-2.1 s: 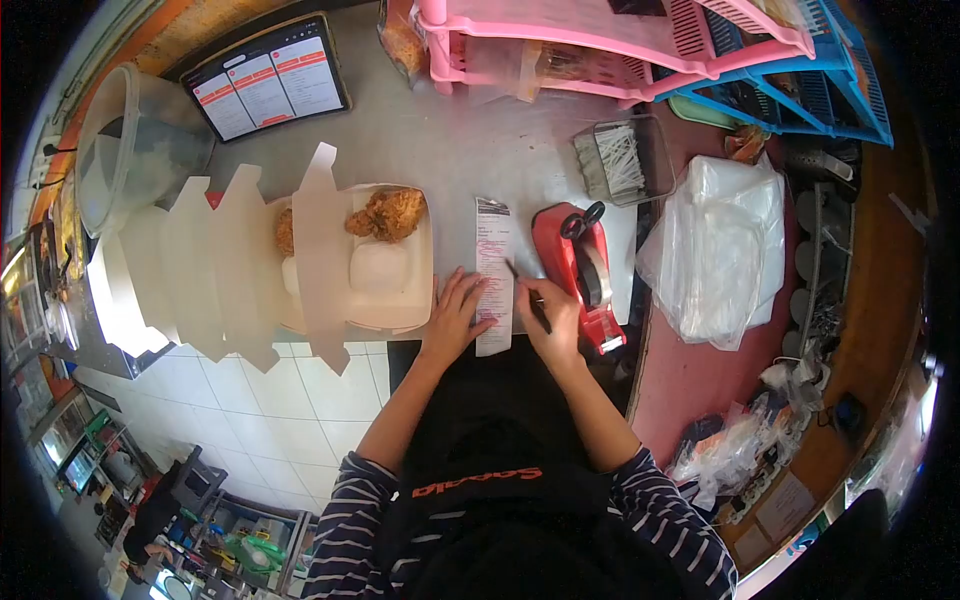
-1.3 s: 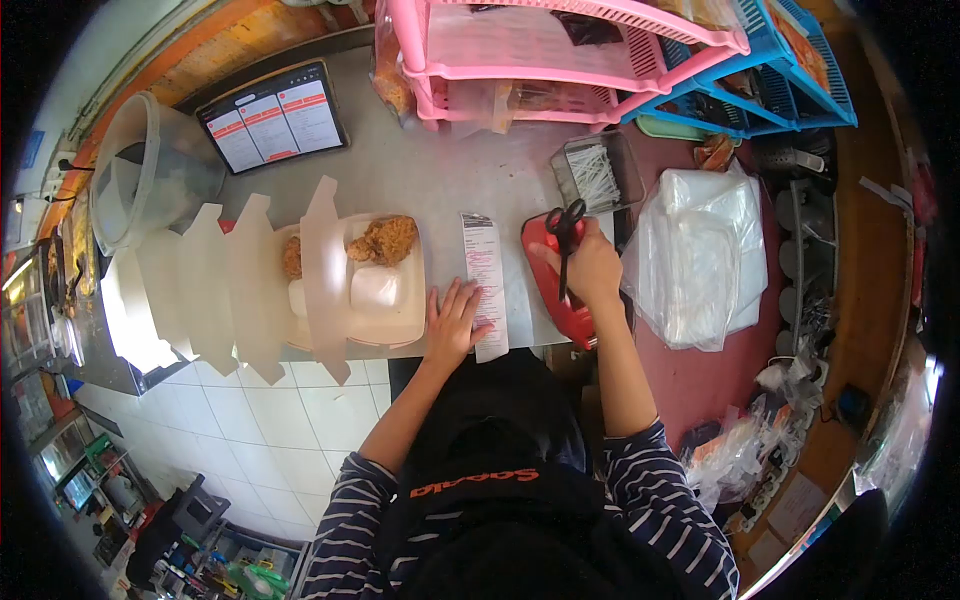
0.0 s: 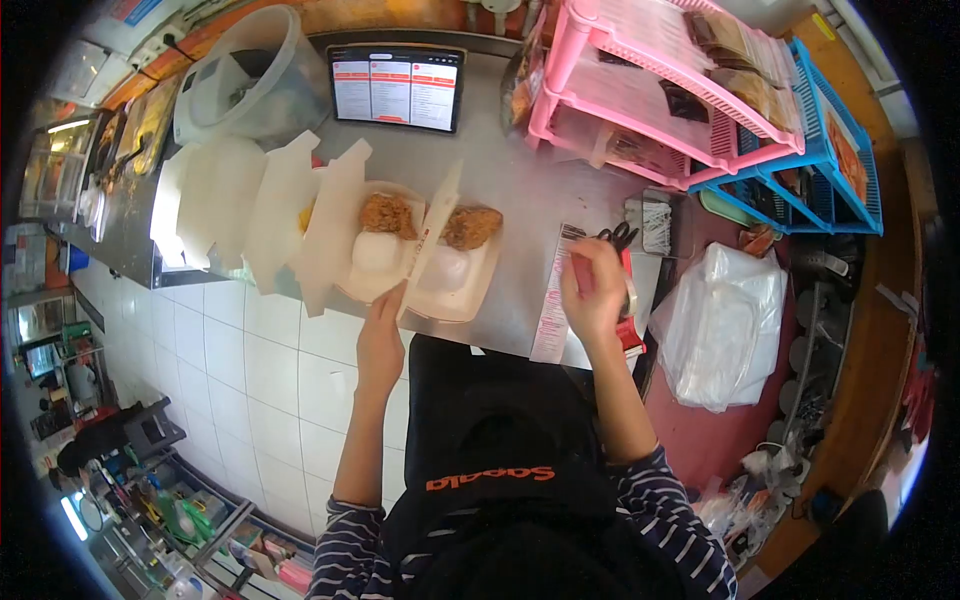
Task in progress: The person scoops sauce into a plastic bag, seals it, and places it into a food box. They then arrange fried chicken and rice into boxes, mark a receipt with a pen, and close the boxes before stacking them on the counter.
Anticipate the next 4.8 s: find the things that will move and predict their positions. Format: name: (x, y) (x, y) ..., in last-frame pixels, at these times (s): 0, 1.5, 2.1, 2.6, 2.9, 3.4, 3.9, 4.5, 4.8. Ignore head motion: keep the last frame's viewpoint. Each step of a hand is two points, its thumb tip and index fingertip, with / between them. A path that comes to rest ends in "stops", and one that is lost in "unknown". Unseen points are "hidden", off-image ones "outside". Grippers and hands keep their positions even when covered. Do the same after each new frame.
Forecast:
cream and red chicken box: (453, 261) (471, 319) (479, 315) (471, 312) (491, 234) (501, 182) stops
cream and red chicken box: (375, 244) (375, 244) (375, 244) (375, 244) (368, 240) (402, 297) (435, 300) stops
left hand: (386, 318)/(399, 285) (427, 310)/(426, 308) (463, 352)/(459, 285) (453, 361)/(470, 321) (347, 293)/(329, 276) (339, 312)/(351, 284) (370, 296)/(369, 268) (383, 300)/(388, 283) (391, 303)/(394, 279)
right hand: (569, 261)/(574, 247) (507, 312)/(528, 305) (497, 341)/(502, 287) (489, 361)/(476, 324) (502, 273)/(492, 240) (468, 258)/(459, 238) (506, 301)/(512, 285) (487, 308)/(499, 294) (495, 322)/(495, 295)

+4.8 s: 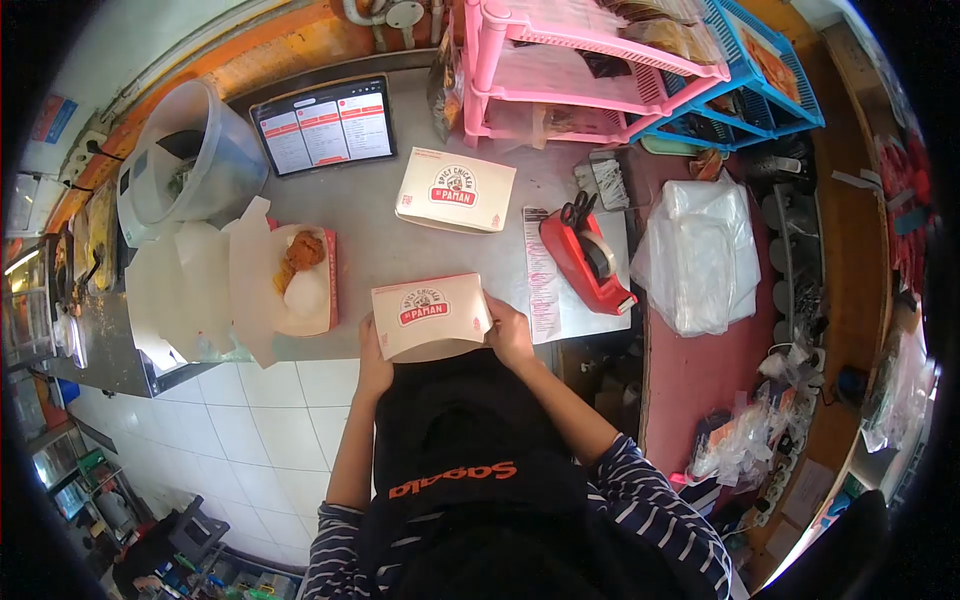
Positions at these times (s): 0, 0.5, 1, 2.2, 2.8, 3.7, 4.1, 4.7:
cream and red chicken box: (430, 316) (426, 314) (421, 311) (448, 256) stops
cream and red chicken box: hidden hidden hidden (180, 310) (180, 310) (173, 306) (195, 282) (206, 292)
long white label strip: hidden hidden hidden (191, 332) (192, 381) (179, 395) (171, 396) (222, 389)
left hand: (389, 335)/(383, 312) (384, 302)/(380, 293) (401, 351)/(410, 292) (182, 353)/(179, 349) (217, 454)/(209, 445) (190, 467)/(190, 473) (181, 474)/(182, 479) (272, 504)/(278, 498)
right hand: (491, 320)/(482, 295) (459, 299)/(480, 295) (452, 350)/(426, 292) (350, 440)/(344, 424) (190, 416)/(195, 407) (171, 363)/(167, 348) (205, 346)/(197, 330) (245, 468)/(253, 459)

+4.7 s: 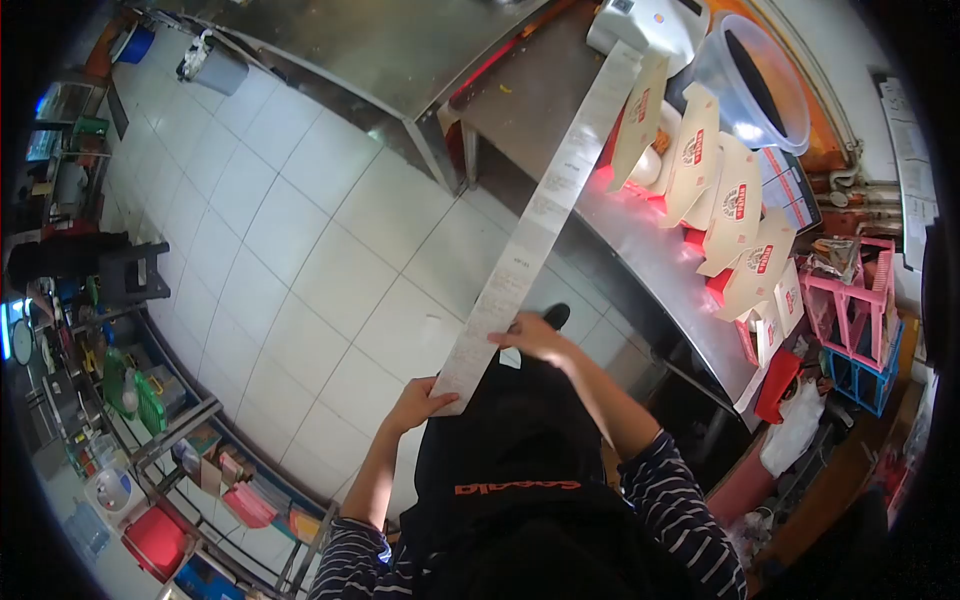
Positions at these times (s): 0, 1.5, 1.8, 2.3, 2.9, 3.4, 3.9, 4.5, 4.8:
long white label strip: (540, 225) (558, 339) (567, 342) (598, 290) (678, 307) (698, 298) stops
left hand: (456, 394)/(454, 388) (541, 475)/(554, 473) (558, 478)/(568, 477) (608, 458)/(614, 452) (735, 399)/(741, 405) (761, 334)/(787, 335) (757, 350)/(779, 354) (751, 344)/(768, 353) (751, 350)/(767, 351)
right hand: (489, 333)/(488, 326) (549, 471)/(544, 464) (571, 478)/(569, 471) (616, 454)/(614, 449) (743, 397)/(745, 389) (762, 400)/(758, 397) (775, 373)/(773, 371) (753, 353)/(745, 360) (739, 364)/(739, 367)

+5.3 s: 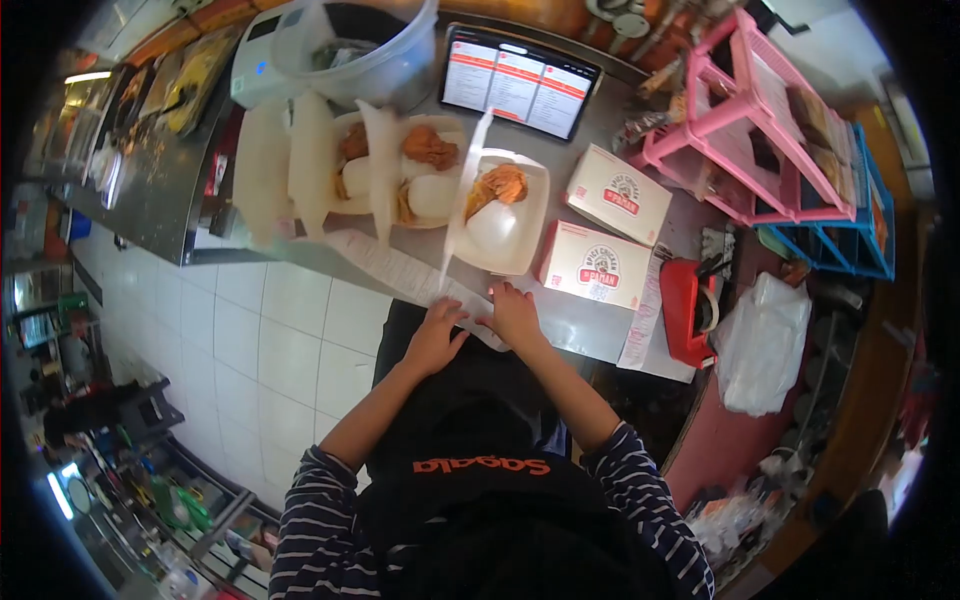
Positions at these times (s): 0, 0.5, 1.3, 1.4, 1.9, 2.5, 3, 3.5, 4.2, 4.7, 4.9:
black pen: hidden hidden hidden hidden hidden hidden hidden (716, 274) (694, 338) (678, 349) (674, 347)
cream and red chicken box: (597, 265) (597, 265) (597, 265) (597, 265) (597, 265) (590, 276) (638, 177) stops
long white label strip: (398, 270) (375, 273) (382, 289) stops
left hand: (466, 335)/(464, 316) (464, 326)/(458, 321) (600, 237)/(622, 211) (595, 223)/(625, 201) (609, 219)/(640, 195) (582, 218)/(588, 189) (464, 249)/(470, 208) (570, 310)/(586, 280) (565, 369)/(583, 349) (599, 359)/(625, 350) (600, 358)/(625, 350)
right hand: (480, 318)/(493, 288) (472, 328)/(468, 321) (625, 252)/(627, 249) (605, 269)/(609, 266) (630, 218)/(621, 235) (576, 304)/(611, 242) (639, 209)/(651, 146) (711, 274)/(719, 267) (690, 328)/(689, 329) (674, 340)/(674, 339) (669, 340)/(670, 338)

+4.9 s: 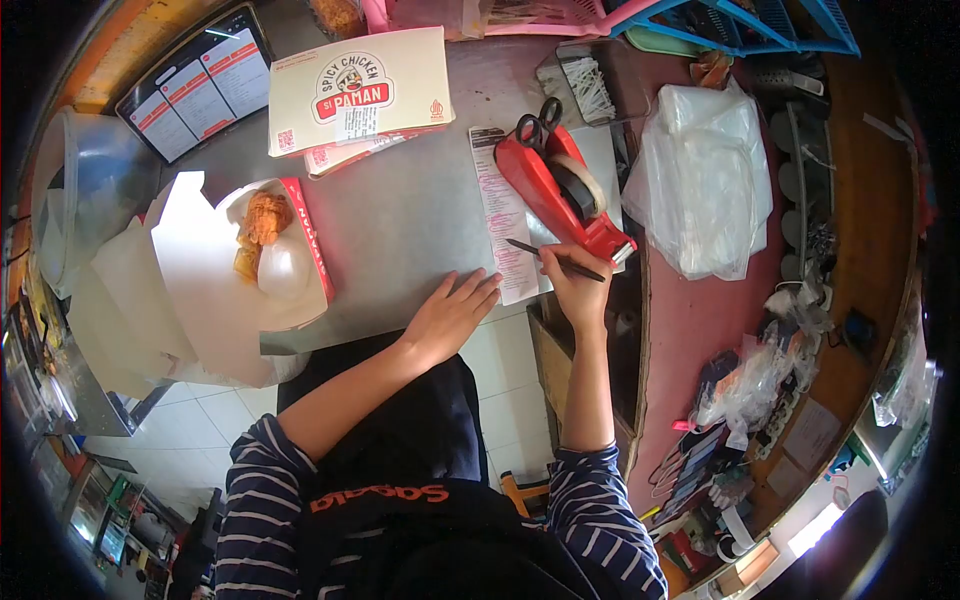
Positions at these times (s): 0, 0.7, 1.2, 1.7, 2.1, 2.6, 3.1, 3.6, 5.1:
black pen: (557, 259) (552, 255) (547, 252) (553, 258) (638, 208) hidden hidden hidden hidden
cream and red chicken box: (269, 256) (269, 256) (269, 256) (269, 256) (269, 256) (301, 281) (358, 289) (362, 287) (346, 291)
left hand: (467, 315)/(496, 289) (471, 314)/(493, 289) (465, 314)/(495, 289) (466, 314)/(495, 290) (328, 322)/(318, 319) (257, 380)/(259, 336) (298, 335)/(270, 293) (298, 312)/(302, 287) (322, 333)/(332, 285)
right hand: (543, 254)/(545, 250) (540, 247)/(541, 245) (535, 244)/(537, 242) (540, 249)/(543, 251) (630, 182)/(628, 183) (399, 232)/(381, 189) (433, 298)/(425, 265) (438, 299)/(431, 261) (400, 324)/(358, 276)

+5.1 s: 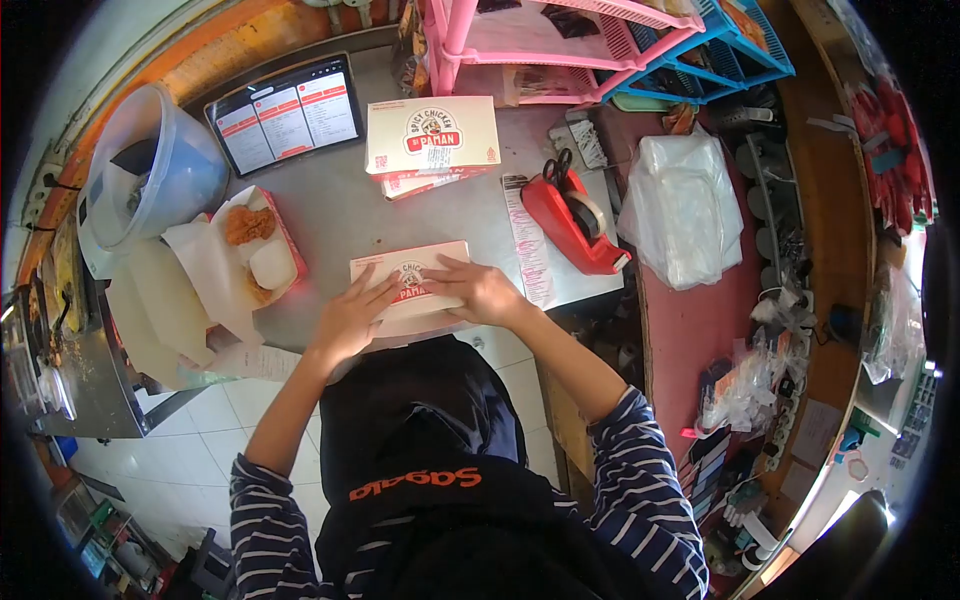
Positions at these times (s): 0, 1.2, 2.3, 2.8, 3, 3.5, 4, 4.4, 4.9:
cream and red chicken box: (411, 289) (430, 225) stops
cream and red chicken box: (252, 250) (275, 329) (312, 323) (315, 325) (316, 326) (326, 323) (302, 322) (305, 326) (280, 360)
long white label strip: (252, 361) (252, 361) (252, 361) (252, 361) (252, 361) (252, 361) (252, 361) (236, 365) (222, 373)
left hand: (382, 330)/(399, 284) (247, 331)/(257, 305) (281, 302)/(294, 304) (289, 309)/(296, 307) (290, 319)/(295, 316) (301, 320)/(297, 309) (325, 358)/(316, 304) (255, 363)/(210, 363) (265, 405)/(270, 396)
right hand: (450, 322)/(422, 277) (355, 244)/(339, 226) (377, 295)/(391, 302) (372, 299)/(390, 295) (375, 302)/(393, 293) (375, 306)/(397, 287) (361, 354)/(325, 305) (363, 355)/(328, 329) (282, 374)/(259, 352)

